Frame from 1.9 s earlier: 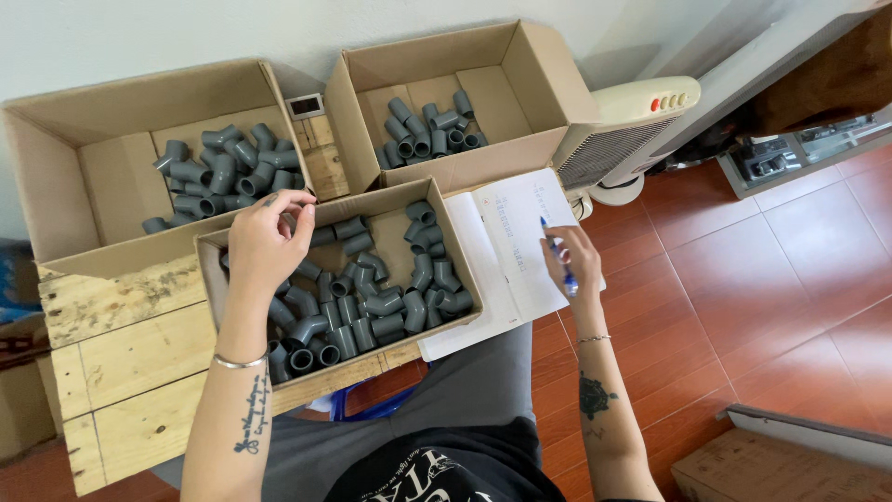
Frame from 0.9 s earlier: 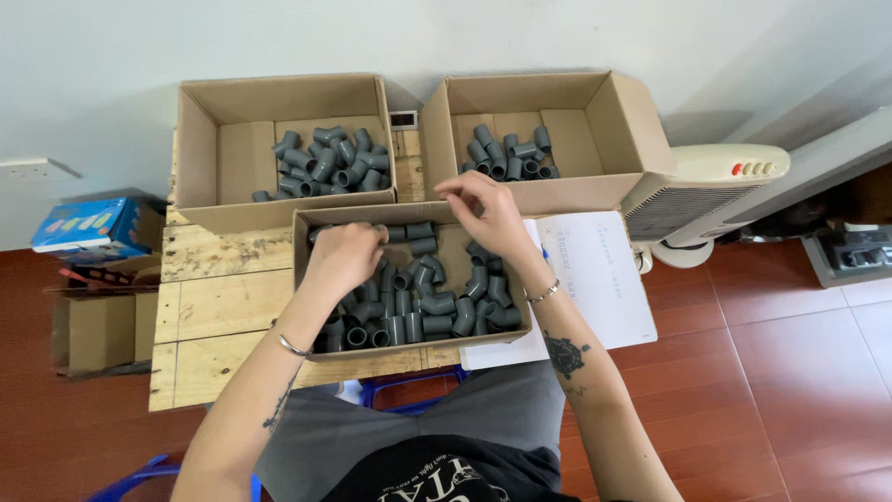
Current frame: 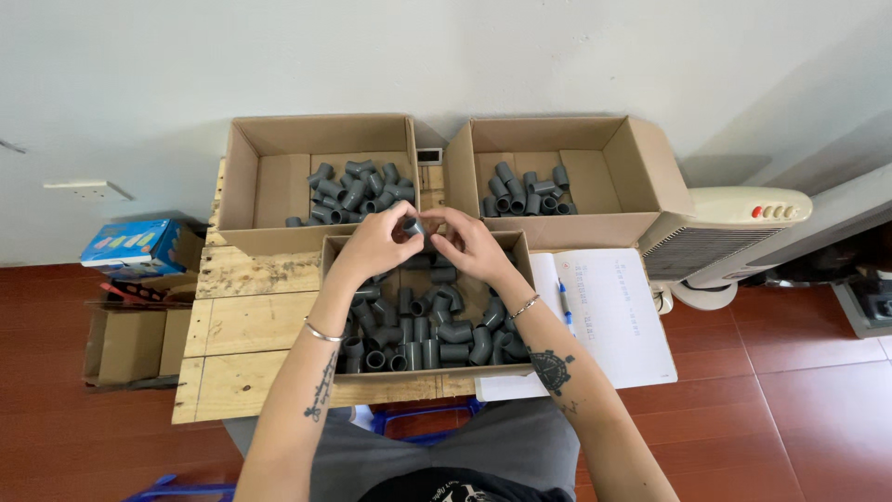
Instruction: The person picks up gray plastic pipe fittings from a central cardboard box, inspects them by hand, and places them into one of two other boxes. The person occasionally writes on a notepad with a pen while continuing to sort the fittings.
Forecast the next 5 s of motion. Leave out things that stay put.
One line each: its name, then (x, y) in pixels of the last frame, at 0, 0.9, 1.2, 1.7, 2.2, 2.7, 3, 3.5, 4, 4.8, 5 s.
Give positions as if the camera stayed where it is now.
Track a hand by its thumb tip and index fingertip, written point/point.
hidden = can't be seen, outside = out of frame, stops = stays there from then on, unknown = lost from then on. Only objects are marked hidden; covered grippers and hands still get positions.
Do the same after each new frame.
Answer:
left hand: (425, 243)/(419, 228) (424, 243)/(421, 218) (421, 243)/(425, 214) (422, 234)/(415, 212) (418, 230)/(418, 207) (427, 232)/(416, 218) (427, 229)/(417, 214) (423, 246)/(426, 215) (424, 240)/(425, 218) (424, 230)/(417, 194) (424, 230)/(419, 195)

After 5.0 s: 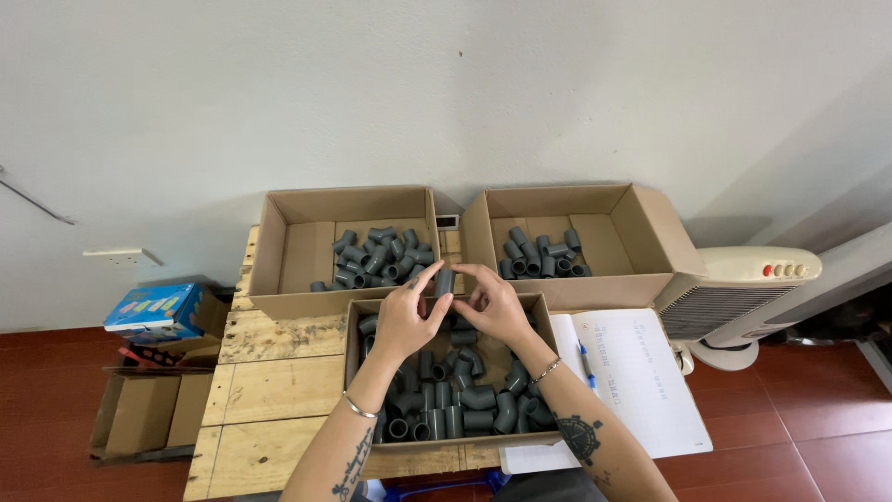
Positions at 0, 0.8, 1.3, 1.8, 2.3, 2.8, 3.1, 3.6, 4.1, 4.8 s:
left hand: (451, 297)/(445, 262) (449, 302)/(449, 268) (447, 306)/(455, 273) (450, 298)/(448, 277) (448, 295)/(444, 274) (447, 303)/(448, 275) (447, 303)/(445, 281) (446, 298)/(444, 271) stops

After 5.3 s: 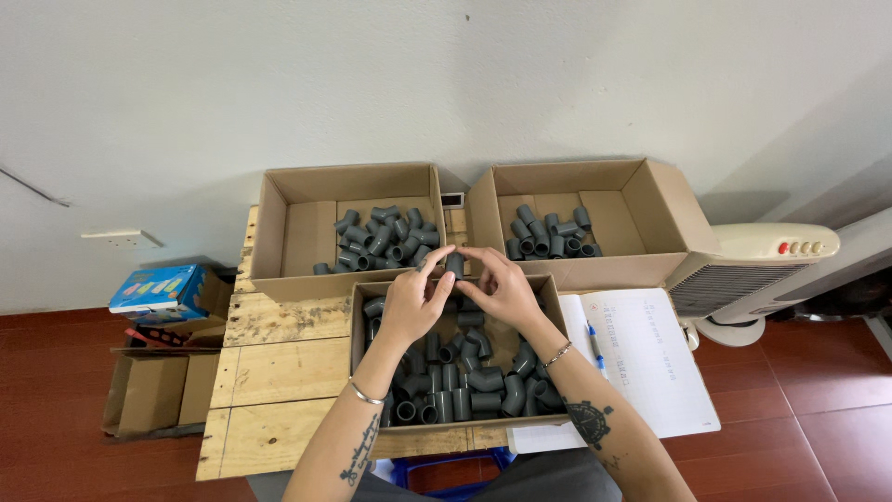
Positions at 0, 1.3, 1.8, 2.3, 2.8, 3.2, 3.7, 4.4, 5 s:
left hand: (449, 279)/(454, 249) (457, 283)/(453, 261) (454, 274)/(441, 272) (442, 267)/(447, 262) (453, 292)/(454, 264) (454, 285)/(453, 262) (452, 285)/(455, 261) (441, 279)/(449, 252) (454, 283)/(452, 259)
right hand: (461, 283)/(459, 251) (466, 274)/(460, 259) (461, 286)/(457, 263) (462, 284)/(464, 262) (460, 287)/(470, 269) (463, 280)/(465, 262) stops

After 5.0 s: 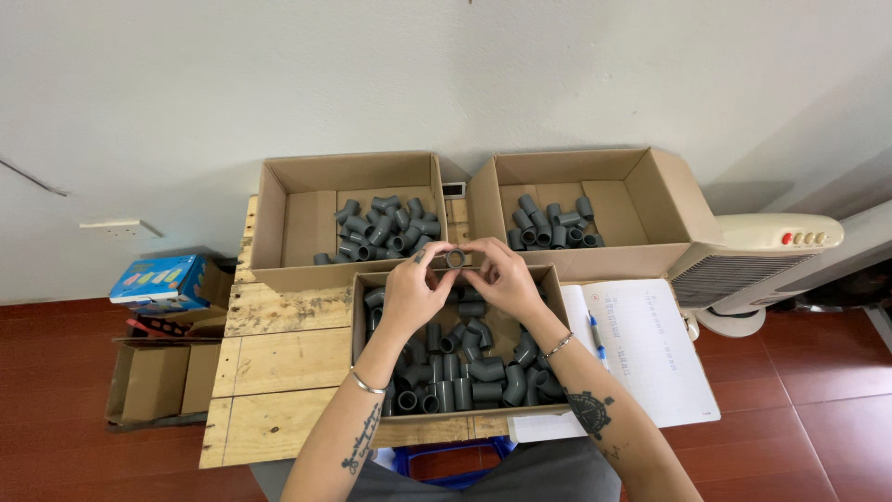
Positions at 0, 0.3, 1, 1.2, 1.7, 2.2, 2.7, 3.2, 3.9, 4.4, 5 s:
blue ballpoint pen: (596, 335) (596, 335) (596, 335) (596, 335) (596, 335) (596, 335) (627, 358) (736, 363) (707, 385) (714, 384) (637, 360)
gray straight pipe coupling: (454, 258) (457, 257) (452, 263) (454, 264) (533, 227) (540, 222) stops
right hand: (467, 274)/(462, 249) (468, 274)/(463, 249) (470, 267)/(457, 252) (459, 275)/(456, 255) (535, 239)/(546, 229) (601, 306)/(600, 296) (604, 344)/(601, 340) (674, 357)/(670, 350) (658, 368)/(655, 385) (667, 366)/(662, 382) (616, 354)/(602, 343)

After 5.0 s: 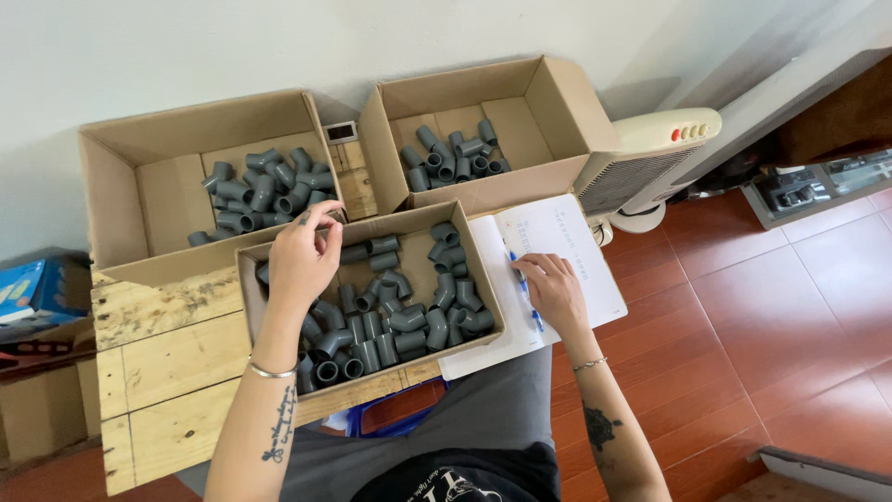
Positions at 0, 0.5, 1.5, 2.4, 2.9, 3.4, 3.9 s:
blue ballpoint pen: (525, 290) (504, 276) stops
gray straight pipe coupling: hidden (342, 254) (345, 218) (350, 214) (342, 217) (342, 207) (348, 208)
left hand: (339, 229)/(343, 208) (354, 253)/(354, 256) (332, 217)/(331, 221) (352, 232)/(338, 207) (351, 224)/(326, 231) (342, 218)/(322, 199) (339, 227)/(336, 187)
right hand: (529, 275)/(515, 267) (478, 216)/(465, 206) (344, 233)/(331, 199) (357, 210)/(347, 207) (353, 227)/(337, 204) (357, 219)/(349, 218) (356, 213)/(368, 232)

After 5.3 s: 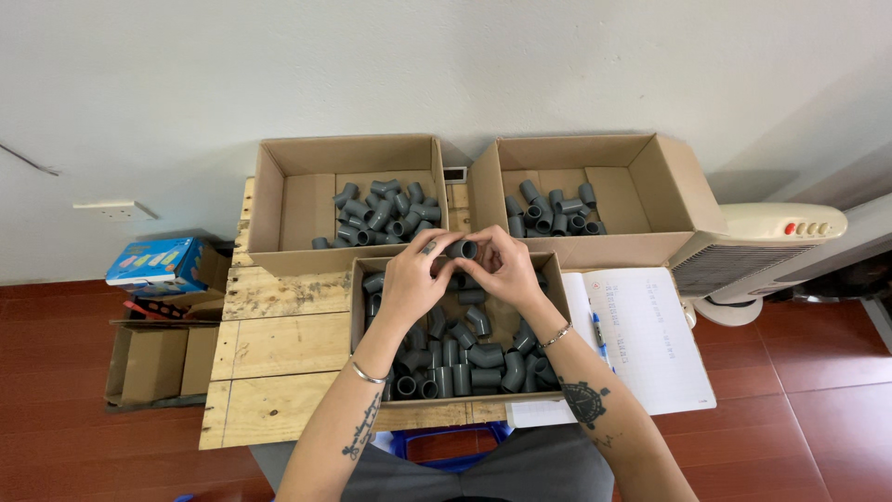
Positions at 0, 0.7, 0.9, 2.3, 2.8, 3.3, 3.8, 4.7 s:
left hand: (459, 260)/(462, 237) (452, 258)/(462, 240) (449, 256)/(463, 240) (444, 246)/(452, 218) (445, 247)/(460, 224) (458, 257)/(459, 231) (458, 261)/(454, 238) (454, 255)/(452, 233)

